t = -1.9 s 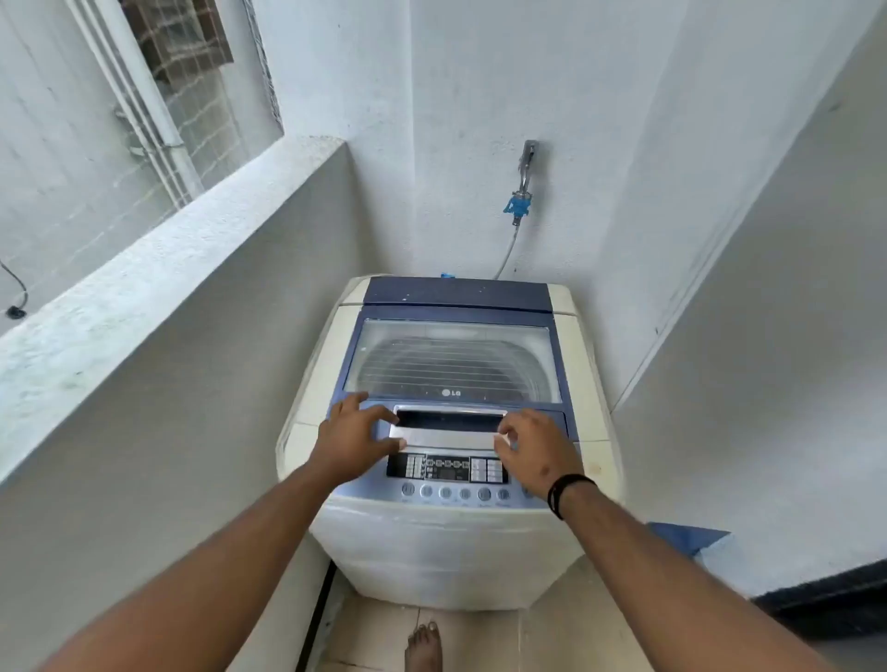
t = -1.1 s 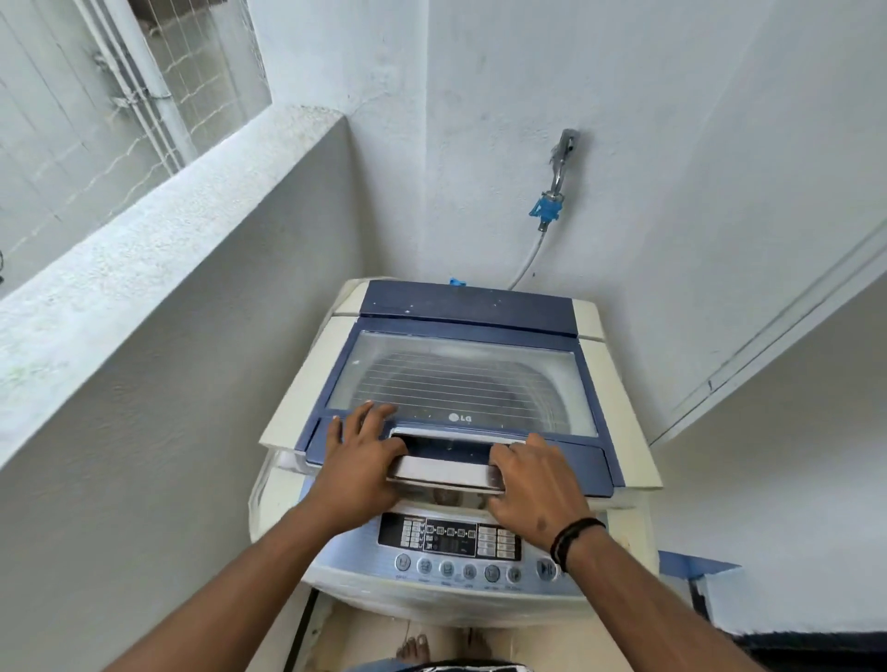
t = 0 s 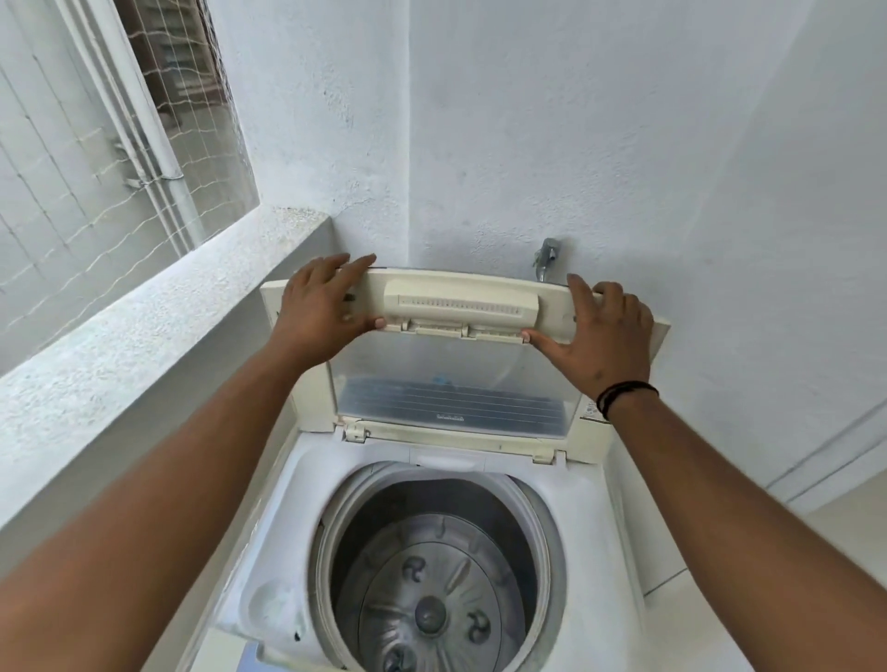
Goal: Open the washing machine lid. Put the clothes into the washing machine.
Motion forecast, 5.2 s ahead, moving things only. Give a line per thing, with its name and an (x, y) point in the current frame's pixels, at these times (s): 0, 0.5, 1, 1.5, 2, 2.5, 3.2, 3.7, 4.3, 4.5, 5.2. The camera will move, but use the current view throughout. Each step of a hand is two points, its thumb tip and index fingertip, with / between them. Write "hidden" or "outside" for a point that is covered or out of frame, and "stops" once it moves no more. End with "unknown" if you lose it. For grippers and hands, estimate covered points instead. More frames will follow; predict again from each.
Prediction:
left hand: (385, 317)/(365, 260) (384, 297)/(363, 246) (386, 298)/(358, 246) (369, 317)/(340, 272) (402, 545)/(411, 516) outside unknown
right hand: (527, 333)/(575, 284) (527, 308)/(575, 277) (531, 305)/(573, 266) (545, 328)/(577, 291) (519, 540)/(536, 506) outside unknown

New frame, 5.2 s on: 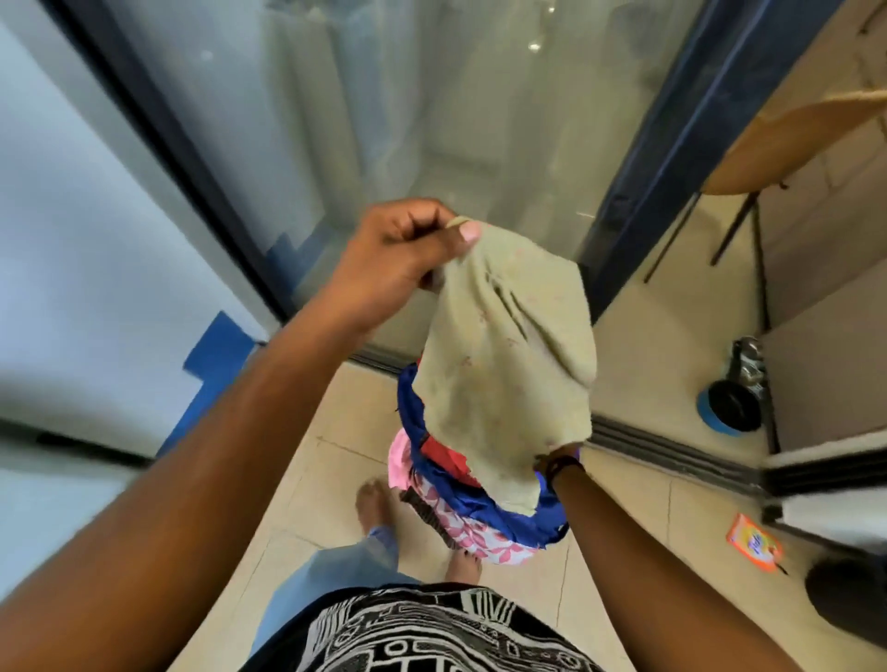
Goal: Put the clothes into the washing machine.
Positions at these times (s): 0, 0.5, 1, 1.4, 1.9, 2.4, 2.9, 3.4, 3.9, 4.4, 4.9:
beige cloth: (506, 353) (184, 460) outside outside outside outside outside stops
red cloth with gold leaves: (446, 460) (446, 460) (446, 460) (446, 460) (446, 460) (446, 460) (446, 460) (446, 460) (446, 460) (446, 460) (490, 390)
left hand: (472, 232)/(464, 255) (5, 473)/(19, 483) outside unknown

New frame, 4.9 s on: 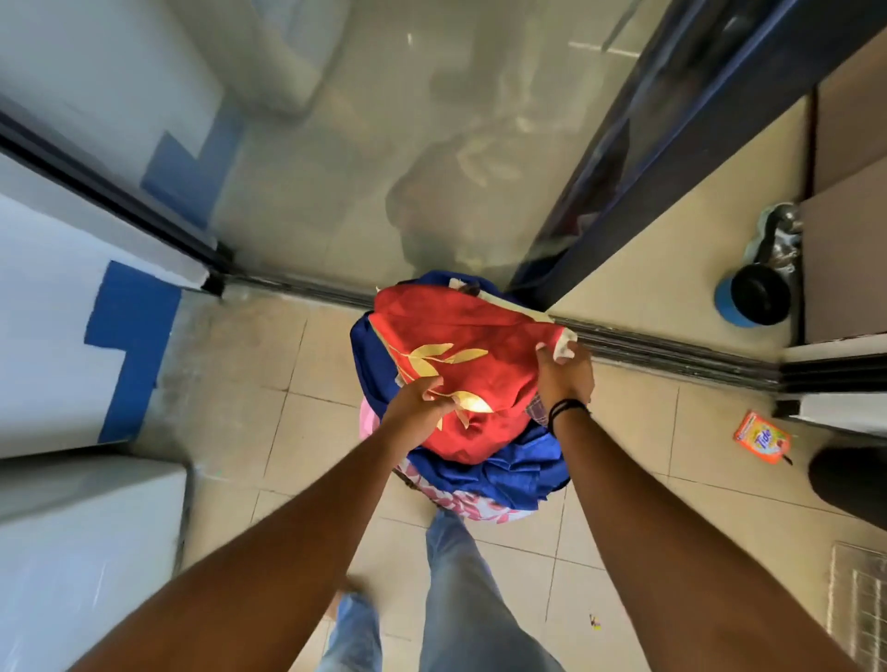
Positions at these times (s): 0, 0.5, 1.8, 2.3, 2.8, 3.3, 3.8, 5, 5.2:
red cloth with gold leaves: (464, 367) (447, 367) outside hidden outside outside outside hidden hidden
left hand: (458, 399)/(442, 381) (420, 409)/(416, 403) outside outside outside outside outside outside (145, 650)/(158, 578)
right hand: (539, 344)/(563, 346) (490, 333)/(483, 334) unknown

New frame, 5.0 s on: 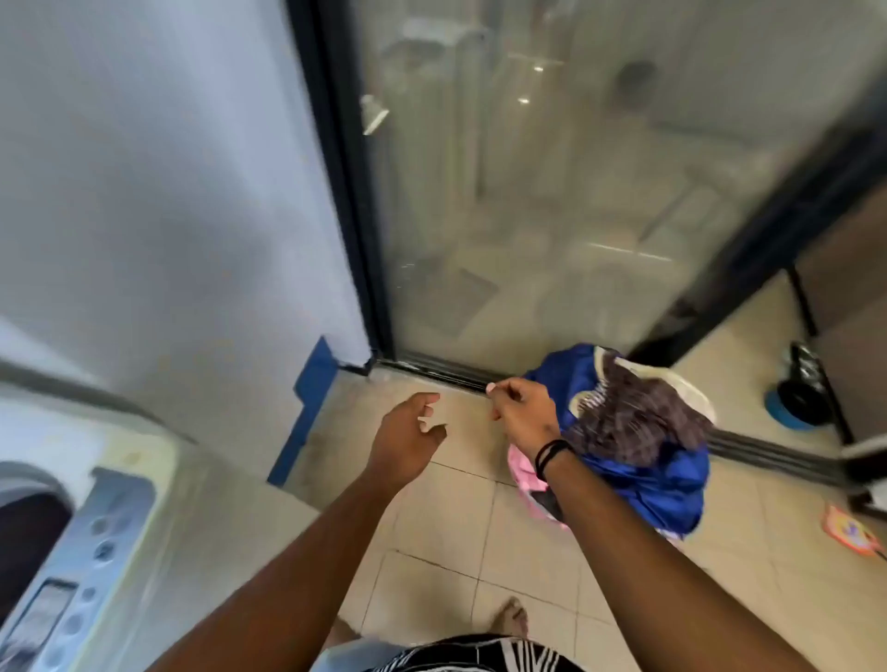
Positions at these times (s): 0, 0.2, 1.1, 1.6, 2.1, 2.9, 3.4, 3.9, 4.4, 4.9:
dark brown plaid cloth: (635, 418) (635, 418) (635, 418) (635, 423) (639, 412) (687, 406) (715, 394) (737, 403) (669, 436) (535, 427)
left hand: (445, 434)/(440, 404) (558, 458)/(550, 428) (673, 400)/(662, 395) (663, 394)/(649, 377) (662, 405)/(662, 405) (718, 380)/(696, 369) (757, 347)/(743, 346) (806, 358)/(808, 358) (717, 369)/(714, 373) (503, 508)/(495, 506)
right hand: (491, 390)/(487, 403) (606, 434)/(599, 444) (729, 417)/(728, 418) (688, 422)/(683, 409) (684, 396)/(684, 383) (742, 366)/(726, 359) (791, 404)/(796, 412) (764, 380)/(741, 355) (709, 390)/(706, 398) (571, 348)/(554, 342)

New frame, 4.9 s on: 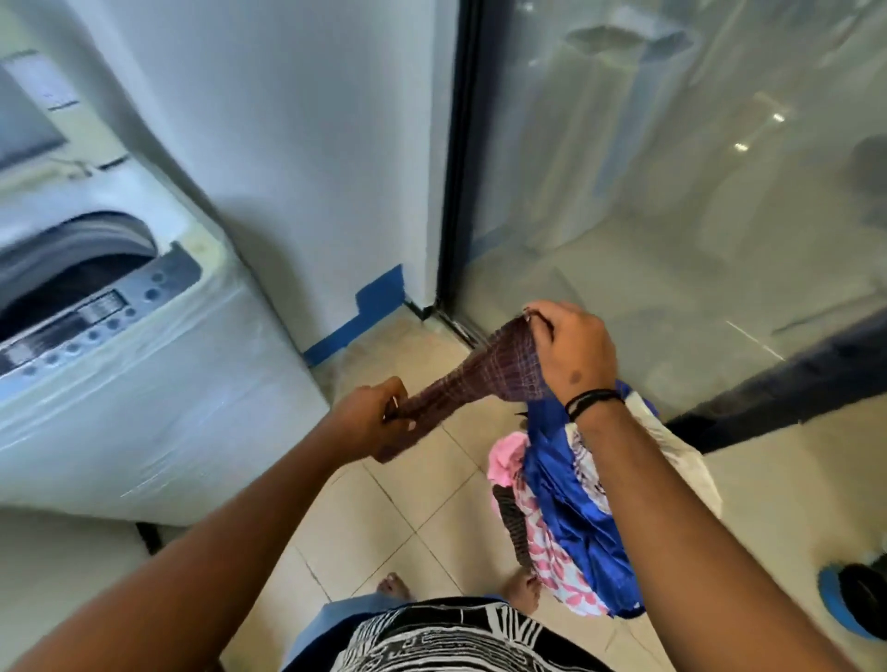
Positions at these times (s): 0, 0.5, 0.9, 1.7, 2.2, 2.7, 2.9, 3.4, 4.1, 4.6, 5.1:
dark brown plaid cloth: (478, 377) (303, 349) (42, 209) outside (35, 313) (41, 295) (41, 295) hidden hidden hidden hidden
left hand: (412, 422)/(405, 414) (241, 412)/(229, 427) outside outside outside outside (24, 276)/(31, 273) (319, 282)/(327, 270) (548, 428)/(550, 428) (640, 460)/(643, 453) (651, 465)/(653, 455)
right hand: (534, 315)/(525, 305) (321, 198)/(311, 200) (18, 36)/outside (39, 191)/(27, 202) (109, 238)/(114, 246) (84, 225)/(87, 220) (117, 212)/(112, 213) (355, 267)/(345, 266) (605, 484)/(597, 482) (691, 495)/(696, 502) (682, 497)/(680, 505)

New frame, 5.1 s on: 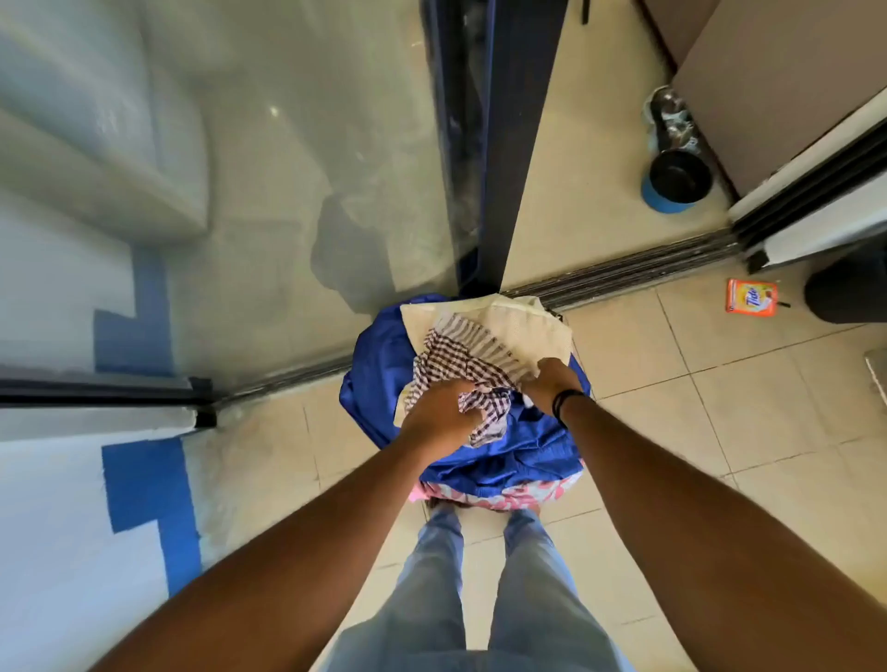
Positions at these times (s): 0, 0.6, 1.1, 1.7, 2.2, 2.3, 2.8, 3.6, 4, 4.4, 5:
brown and white checkered cloth: (464, 377) (479, 423) (519, 419) (471, 417) (331, 587) (305, 652) outside outside outside outside outside
left hand: (477, 409)/(470, 382) (456, 458)/(483, 425) (478, 465)/(445, 476) (371, 488)/(365, 487) outside outside outside unknown
right hand: (527, 380)/(533, 380) (506, 446)/(478, 448) (584, 365)/(582, 381) (591, 381)/(570, 375) (377, 543)/(395, 543) (313, 629)/(342, 620) outside unknown

